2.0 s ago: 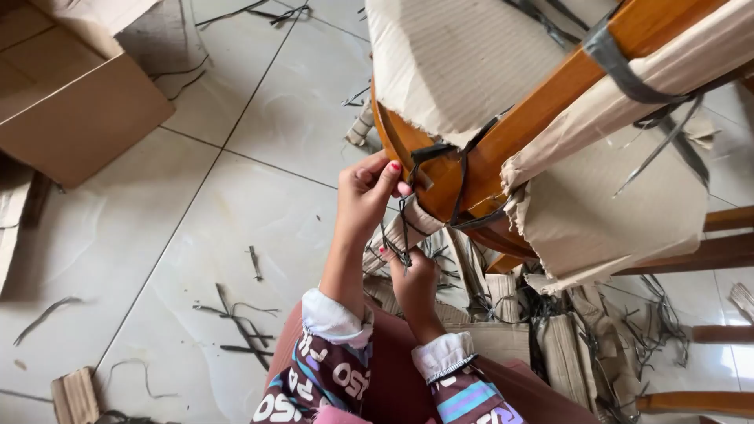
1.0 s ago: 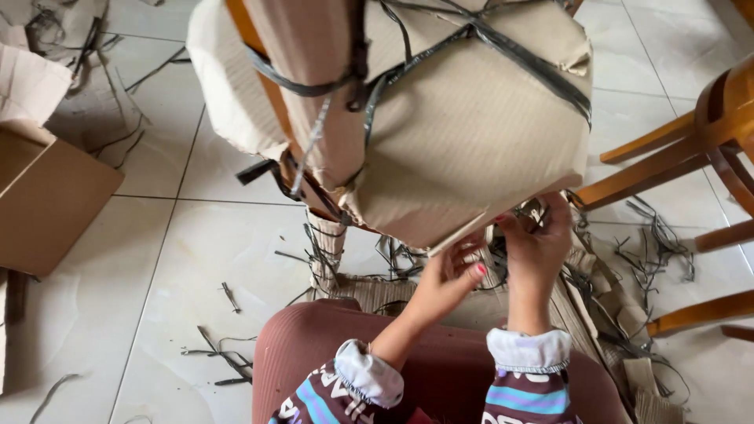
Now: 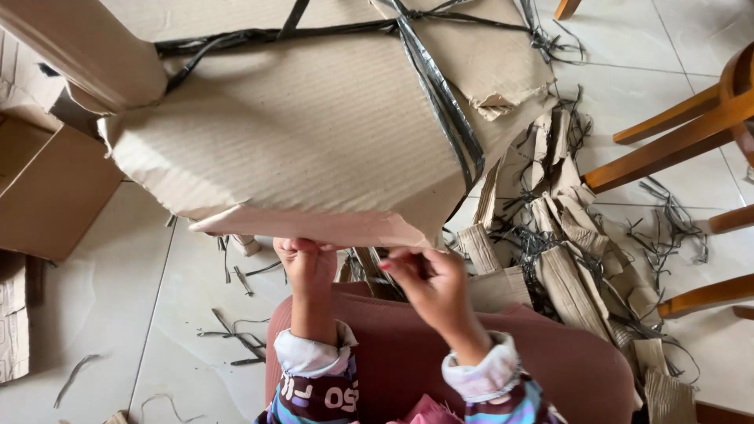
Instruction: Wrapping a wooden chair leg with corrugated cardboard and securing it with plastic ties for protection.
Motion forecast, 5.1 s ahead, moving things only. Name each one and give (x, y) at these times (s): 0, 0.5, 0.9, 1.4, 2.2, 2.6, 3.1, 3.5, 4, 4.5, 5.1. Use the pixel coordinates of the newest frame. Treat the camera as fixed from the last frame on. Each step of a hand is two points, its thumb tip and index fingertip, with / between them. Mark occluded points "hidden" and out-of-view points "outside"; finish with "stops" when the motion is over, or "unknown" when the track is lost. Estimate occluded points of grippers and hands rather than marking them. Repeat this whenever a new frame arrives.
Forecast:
wooden chair wrapped in cardboard: (336, 124) (316, 135) (294, 119) (277, 114) (269, 133) (258, 125) stops
corrugated cardboard piece: (368, 266) (368, 266) (368, 266) (368, 266) (368, 266) (368, 266) (368, 266) (289, 237) (392, 249) (352, 238) (350, 239)
left hand: (300, 239)/(303, 240) (282, 233)/(297, 238) (227, 208)/(252, 204) (199, 194)/(229, 189) (230, 202)/(234, 194) (273, 221)/(224, 230) (287, 232)/(266, 244) (303, 263)/(293, 252) (363, 302)/(363, 274) (338, 267)/(308, 224) (324, 223)/(307, 215)
right hand: (378, 267)/(391, 262) (387, 256)/(398, 252) (351, 245)/(370, 220) (331, 241)/(352, 212) (341, 281)/(352, 278) (346, 274)/(342, 264) (359, 278)/(349, 276) (346, 268)/(346, 251) (376, 241)/(380, 234) (337, 252)/(344, 241) (354, 213)/(352, 214)

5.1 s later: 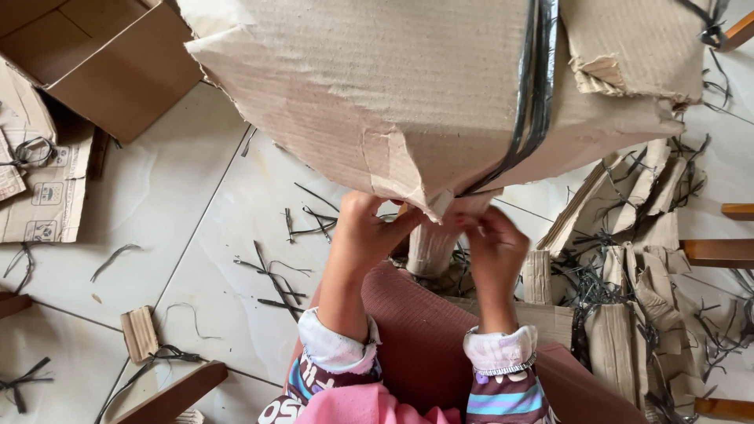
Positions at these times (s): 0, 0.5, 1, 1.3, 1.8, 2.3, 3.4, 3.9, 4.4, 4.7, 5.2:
corrugated cardboard piece: (438, 236) (414, 238) (412, 238) (411, 237) (410, 240) (409, 242) (438, 218) (433, 240) stops
black plastic tie: hidden hidden hidden (522, 191) hidden hidden (447, 229) (462, 224) (479, 222) (476, 223) (473, 215)
left hand: (428, 215)/(413, 200) (419, 198)/(406, 206) (416, 186)/(403, 193) (411, 185)/(400, 189) (405, 180)/(396, 178) (401, 182)/(393, 175) (458, 263)/(468, 262) (440, 237)/(460, 231) (432, 211)/(429, 211) (459, 210)/(457, 212) (459, 208)/(472, 209)
right hand: (458, 212)/(457, 213) (560, 223)/(593, 195) (489, 193)/(492, 179) (525, 200)/(520, 197) (487, 189)/(475, 191) (489, 184)/(481, 184) (444, 205)/(451, 220) (484, 214)/(458, 217) (494, 231)/(489, 224) (465, 257)/(461, 260) (487, 234)/(489, 212)

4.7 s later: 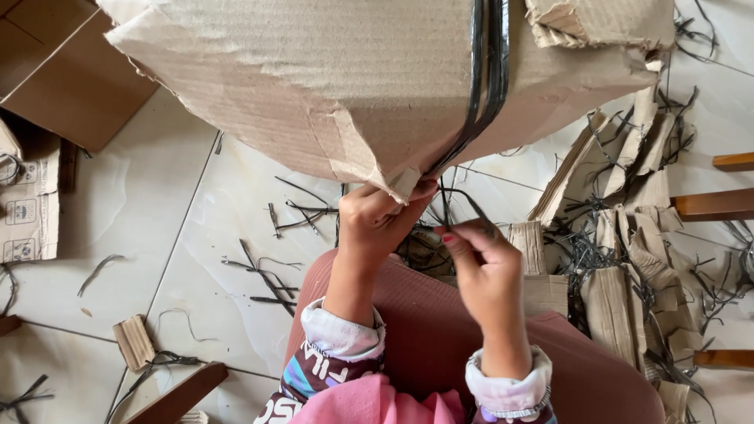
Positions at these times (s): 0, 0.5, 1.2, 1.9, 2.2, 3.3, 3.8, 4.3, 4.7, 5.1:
black plastic tie: (450, 198) (444, 190) (401, 215) (407, 201) (411, 193) (423, 184) (432, 180) (437, 190) (448, 186) (445, 184)
left hand: (431, 187)/(429, 188) (429, 184)/(442, 184) (421, 181)/(419, 203) (410, 192)/(427, 195) (404, 193)/(422, 188) (375, 179)/(386, 211) (373, 192)/(376, 214) (424, 225)/(443, 227) (442, 213)/(456, 213) (434, 191)/(446, 185)
right hand: (444, 234)/(440, 238) (460, 208)/(460, 185) (435, 180)/(432, 183) (434, 195)/(443, 188) (443, 184)/(440, 189) (464, 200)/(443, 207) (450, 170)/(438, 175) (455, 182)/(440, 185) (441, 180)/(440, 177) (461, 184)/(452, 196)

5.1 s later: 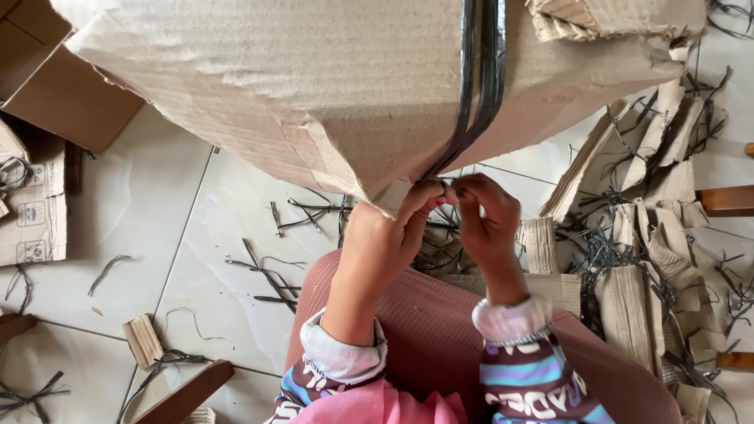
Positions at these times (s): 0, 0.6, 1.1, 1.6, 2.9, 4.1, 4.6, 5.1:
black plastic tie: (445, 188) (457, 186) (466, 171) (441, 192) (433, 192) (431, 191) (433, 189) (440, 193)
left hand: (432, 198)/(445, 191) (439, 202)/(449, 193) (428, 191)/(455, 193) (413, 196)/(413, 201) (420, 183)/(401, 204) (407, 186)/(384, 221) (416, 191)/(400, 204) (420, 206)/(422, 205)
right hand: (463, 187)/(454, 199) (452, 226)/(435, 223) (451, 192)/(439, 173) (453, 192)/(451, 197) (434, 201)/(436, 189) (433, 188)/(431, 185) (435, 186)/(436, 189) (435, 188)/(417, 192)

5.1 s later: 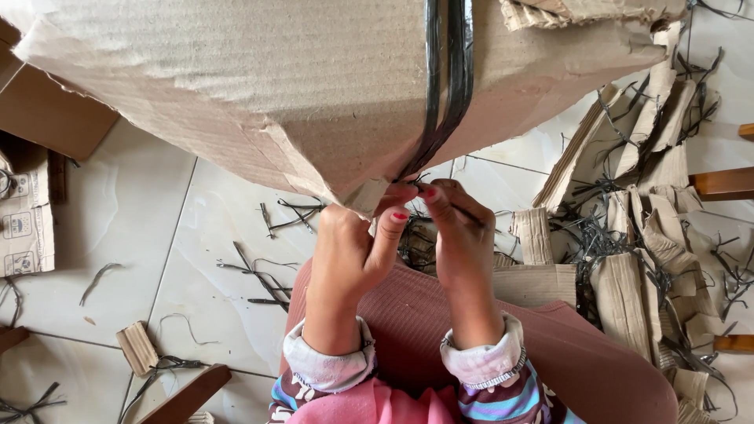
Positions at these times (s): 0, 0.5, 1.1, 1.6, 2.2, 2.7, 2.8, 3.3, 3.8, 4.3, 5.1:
black plastic tie: hidden hidden hidden hidden hidden (447, 223) (449, 224) (479, 188) (440, 221) (442, 179) (345, 208)
left hand: (401, 205)/(406, 203) (409, 180)/(390, 210) (412, 194)/(401, 203) (394, 208)/(381, 227) (384, 220)/(377, 213) (404, 248)/(390, 234) (405, 248)/(390, 234) (389, 240)/(384, 228) (373, 228)/(368, 227) (346, 197)/(352, 199) (325, 217)/(321, 217)
right hand: (420, 184)/(403, 189) (415, 176)/(405, 197) (424, 183)/(418, 200) (422, 192)/(423, 196) (471, 156)/(474, 154) (446, 238)/(458, 240) (447, 236)/(452, 234) (467, 193)/(463, 196) (465, 233)/(461, 234) (445, 173)/(440, 183) (414, 208)/(423, 180)

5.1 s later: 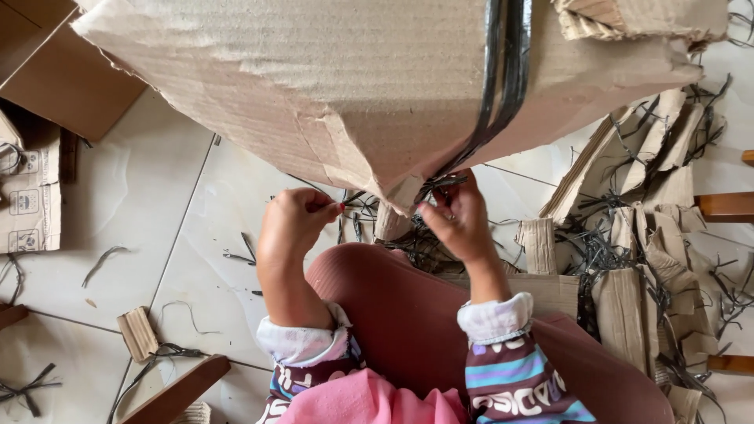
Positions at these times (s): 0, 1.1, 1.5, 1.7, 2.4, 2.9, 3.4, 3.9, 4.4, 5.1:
black plastic tie: (357, 205) (418, 214) (416, 212) (437, 226) (430, 216) (435, 220) (406, 220) (398, 216) (413, 223) (382, 202)
left hand: (337, 212)/(333, 212) (408, 259)/(401, 259) (422, 251)/(419, 257) (399, 219)/(395, 216) (414, 209)/(388, 219) (413, 209)/(396, 214) (398, 220)/(405, 221) (390, 231)/(392, 222) (388, 228)/(391, 223) (371, 169)/(383, 180)
right hand: (425, 210)/(436, 182) (402, 204)/(434, 185) (413, 207)/(416, 205) (427, 205)/(424, 222) (448, 217)/(449, 215) (409, 239)/(409, 241) (393, 230)/(400, 223) (402, 211)/(406, 207) (399, 224)/(403, 217) (375, 228)/(381, 232)

